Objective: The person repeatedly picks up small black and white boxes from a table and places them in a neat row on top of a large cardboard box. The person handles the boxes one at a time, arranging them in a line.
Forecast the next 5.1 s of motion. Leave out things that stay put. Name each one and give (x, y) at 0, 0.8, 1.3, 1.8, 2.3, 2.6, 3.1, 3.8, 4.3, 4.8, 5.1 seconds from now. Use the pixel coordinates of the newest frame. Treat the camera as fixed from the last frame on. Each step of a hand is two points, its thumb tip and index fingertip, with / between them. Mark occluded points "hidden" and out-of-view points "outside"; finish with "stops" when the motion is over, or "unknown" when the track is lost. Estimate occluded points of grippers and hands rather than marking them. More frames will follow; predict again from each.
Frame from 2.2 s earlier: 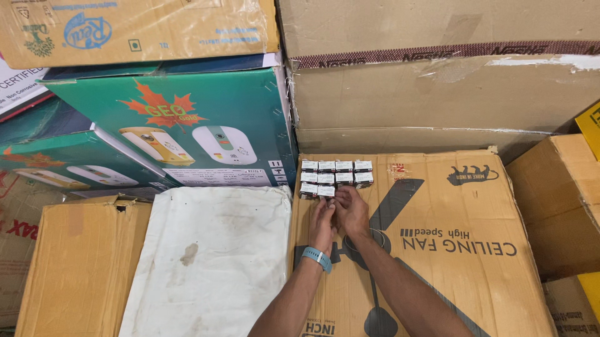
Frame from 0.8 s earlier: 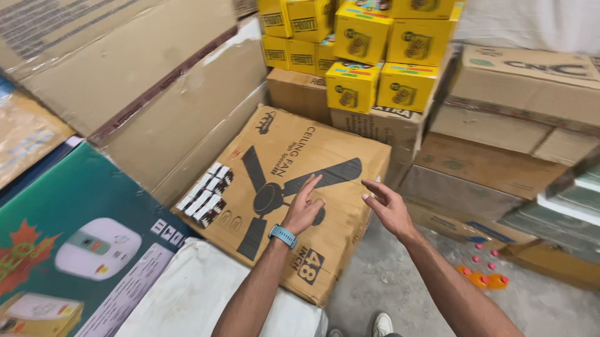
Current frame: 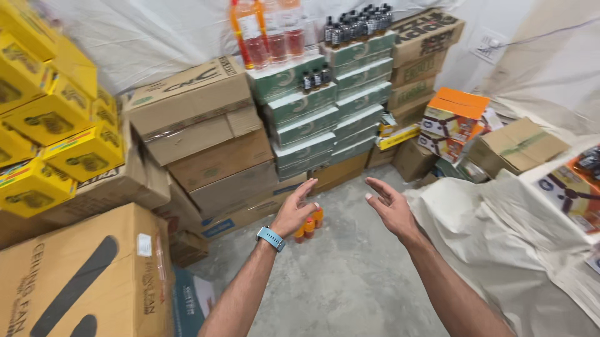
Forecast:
small black and white drink carton: hidden hidden hidden hidden hidden outside outside outside outside (502, 168) (405, 189)
left hand: (315, 206)/(317, 178) (559, 207)/(572, 189) outside outside outside outside outside outside outside (475, 172)/(474, 178) (385, 197)/(386, 201)
right hand: (366, 196)/(366, 177) outside outside outside outside outside outside outside outside (488, 180)/(482, 159) (402, 198)/(389, 176)

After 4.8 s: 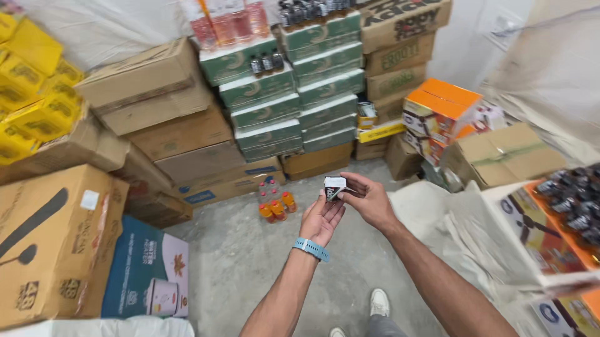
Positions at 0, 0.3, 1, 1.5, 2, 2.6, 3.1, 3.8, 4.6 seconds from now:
small black and white drink carton: (334, 187) (226, 195) (54, 243) outside outside outside outside outside outside
left hand: (325, 187)/(332, 193) (220, 199)/(231, 203) (58, 256)/(69, 255) (3, 281)/(14, 283) outside outside outside outside (17, 223)/(14, 203)
right hand: (338, 197)/(340, 173) (237, 203)/(231, 179) (63, 247)/(42, 233) (2, 269)/outside outside outside outside outside (47, 195)/(44, 185)

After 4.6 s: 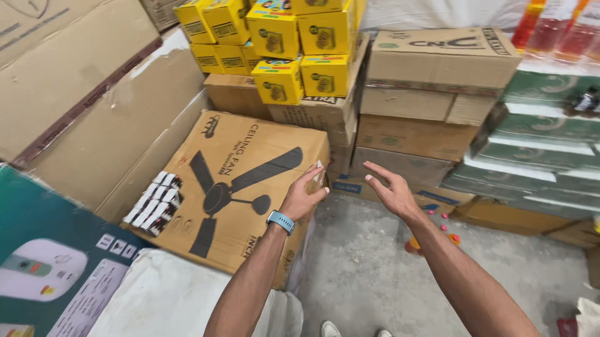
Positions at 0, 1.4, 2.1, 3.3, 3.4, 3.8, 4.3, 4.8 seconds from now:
left hand: (327, 193)/(324, 167) outside unknown

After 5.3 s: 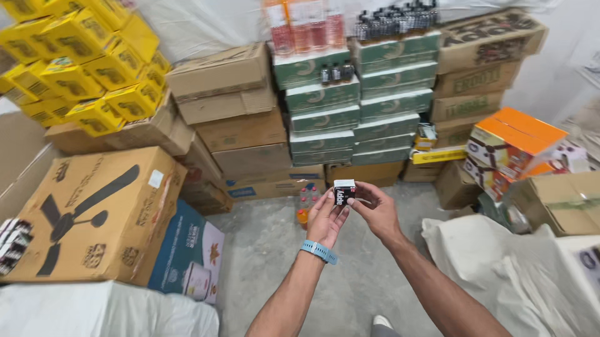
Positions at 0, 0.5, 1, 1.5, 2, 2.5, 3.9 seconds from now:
small black and white drink carton: (344, 192) (194, 191) (101, 202) (44, 220) (37, 229) (14, 228) outside
left hand: (333, 192)/(335, 188) (190, 197)/(194, 194) (98, 211)/(101, 210) (38, 229)/(44, 228) (42, 237)/(47, 240) (27, 219)/(22, 228) (26, 208)/(18, 198)
right hand: (347, 201)/(355, 180) (204, 196)/(202, 178) (110, 204)/(103, 190) (55, 221)/(47, 212) (47, 230)/(42, 224) (34, 229)/(24, 227) (33, 183)/(32, 174)

